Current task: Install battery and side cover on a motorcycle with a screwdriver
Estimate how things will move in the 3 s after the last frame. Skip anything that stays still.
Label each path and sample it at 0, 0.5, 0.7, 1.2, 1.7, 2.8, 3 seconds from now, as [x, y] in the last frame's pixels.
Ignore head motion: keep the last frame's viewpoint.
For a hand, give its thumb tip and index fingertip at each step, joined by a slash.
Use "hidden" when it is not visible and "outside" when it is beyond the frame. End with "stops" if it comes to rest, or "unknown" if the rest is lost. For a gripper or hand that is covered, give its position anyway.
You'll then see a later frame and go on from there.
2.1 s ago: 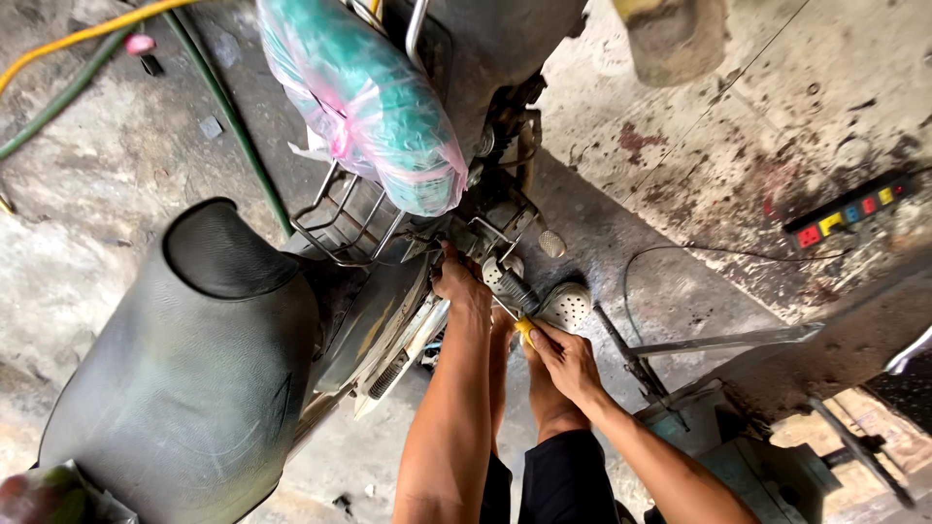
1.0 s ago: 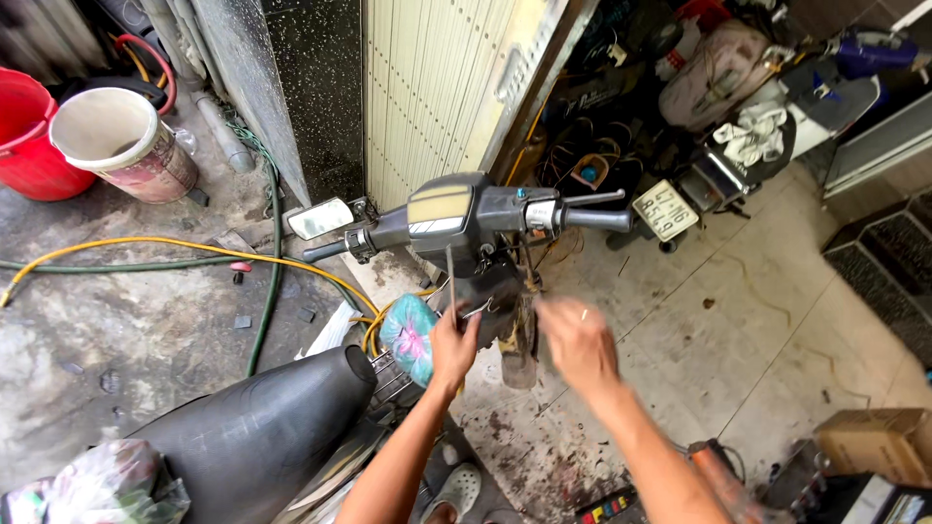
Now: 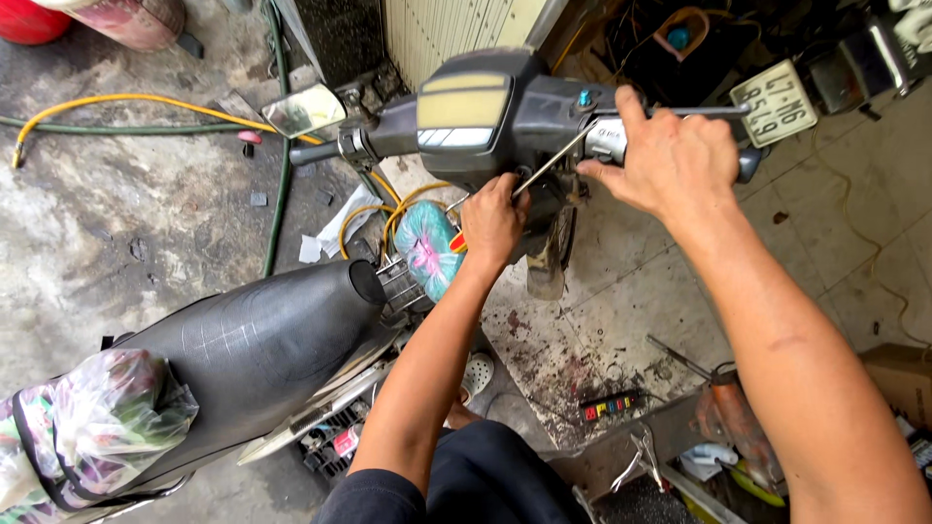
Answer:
long screwdriver with yellow and red handle: [514, 194] [494, 180] [496, 156] [500, 140] stops
left hand: [523, 196]/[514, 190] [500, 178]/[492, 176] [518, 163]/[498, 156] [512, 162]/[501, 146] stops
right hand: [574, 166]/[631, 91] [582, 165]/[633, 98] [582, 168]/[634, 105] [582, 169]/[634, 97] [584, 168]/[634, 101] [634, 184]/[672, 107] [674, 168]/[689, 129]

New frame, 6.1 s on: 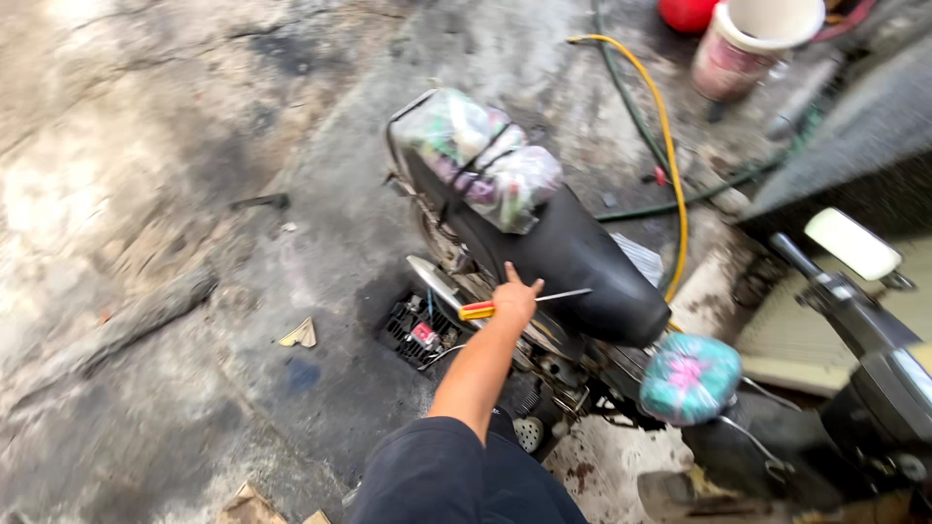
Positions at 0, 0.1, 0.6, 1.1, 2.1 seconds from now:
long screwdriver with yellow and red handle: [521, 301] [522, 302] [520, 298] [516, 300] [877, 455]
left hand: [537, 289]/[533, 276] [531, 297]/[540, 283] [528, 294]/[537, 284] [516, 299]/[539, 279] [853, 437]/outside

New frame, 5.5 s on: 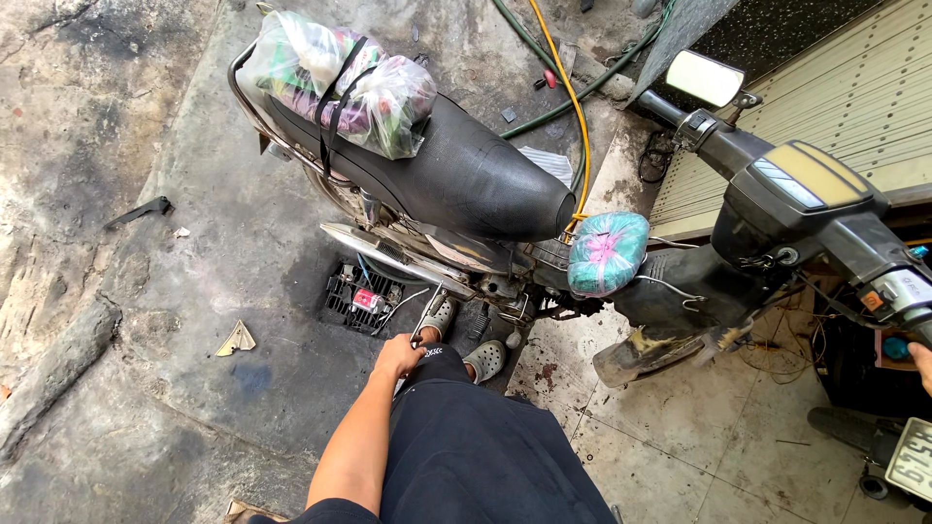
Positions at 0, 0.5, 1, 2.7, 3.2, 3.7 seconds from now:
long screwdriver with yellow and red handle: [417, 333] [410, 345] [381, 348] hidden outside outside
left hand: [425, 349]/[421, 340] [423, 355]/[419, 347] [388, 353]/[386, 343] unknown

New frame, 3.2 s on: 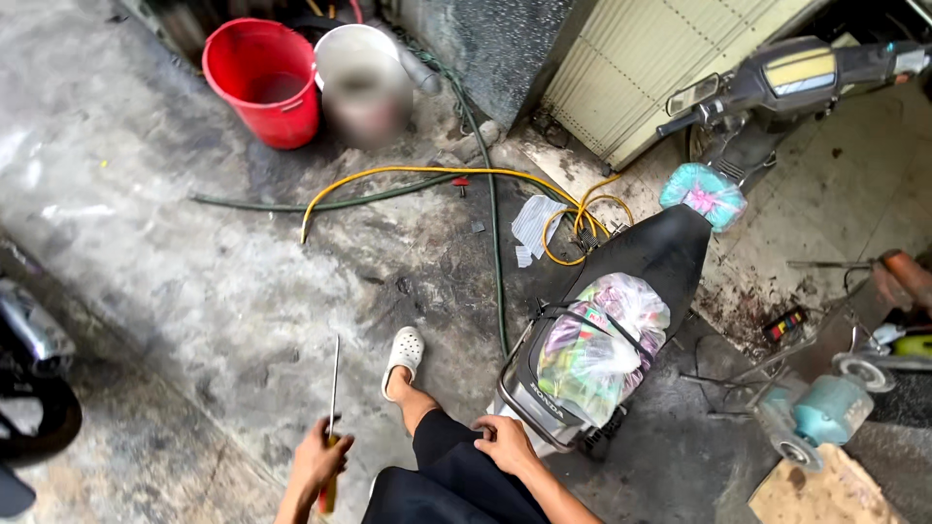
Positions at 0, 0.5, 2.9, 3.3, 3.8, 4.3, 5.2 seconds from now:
long screwdriver with yellow and red handle: [331, 429] [474, 220] [725, 194] [826, 201] [915, 214] outside outside
left hand: [352, 437]/[345, 421] [468, 239]/[460, 246] [722, 196]/[707, 192] [852, 175]/[834, 179] [910, 96]/outside stops
right hand: [476, 440]/[472, 426] [496, 289]/[504, 277] [748, 375]/[755, 395] [791, 195]/[810, 193] [908, 205]/[910, 205] outside outside

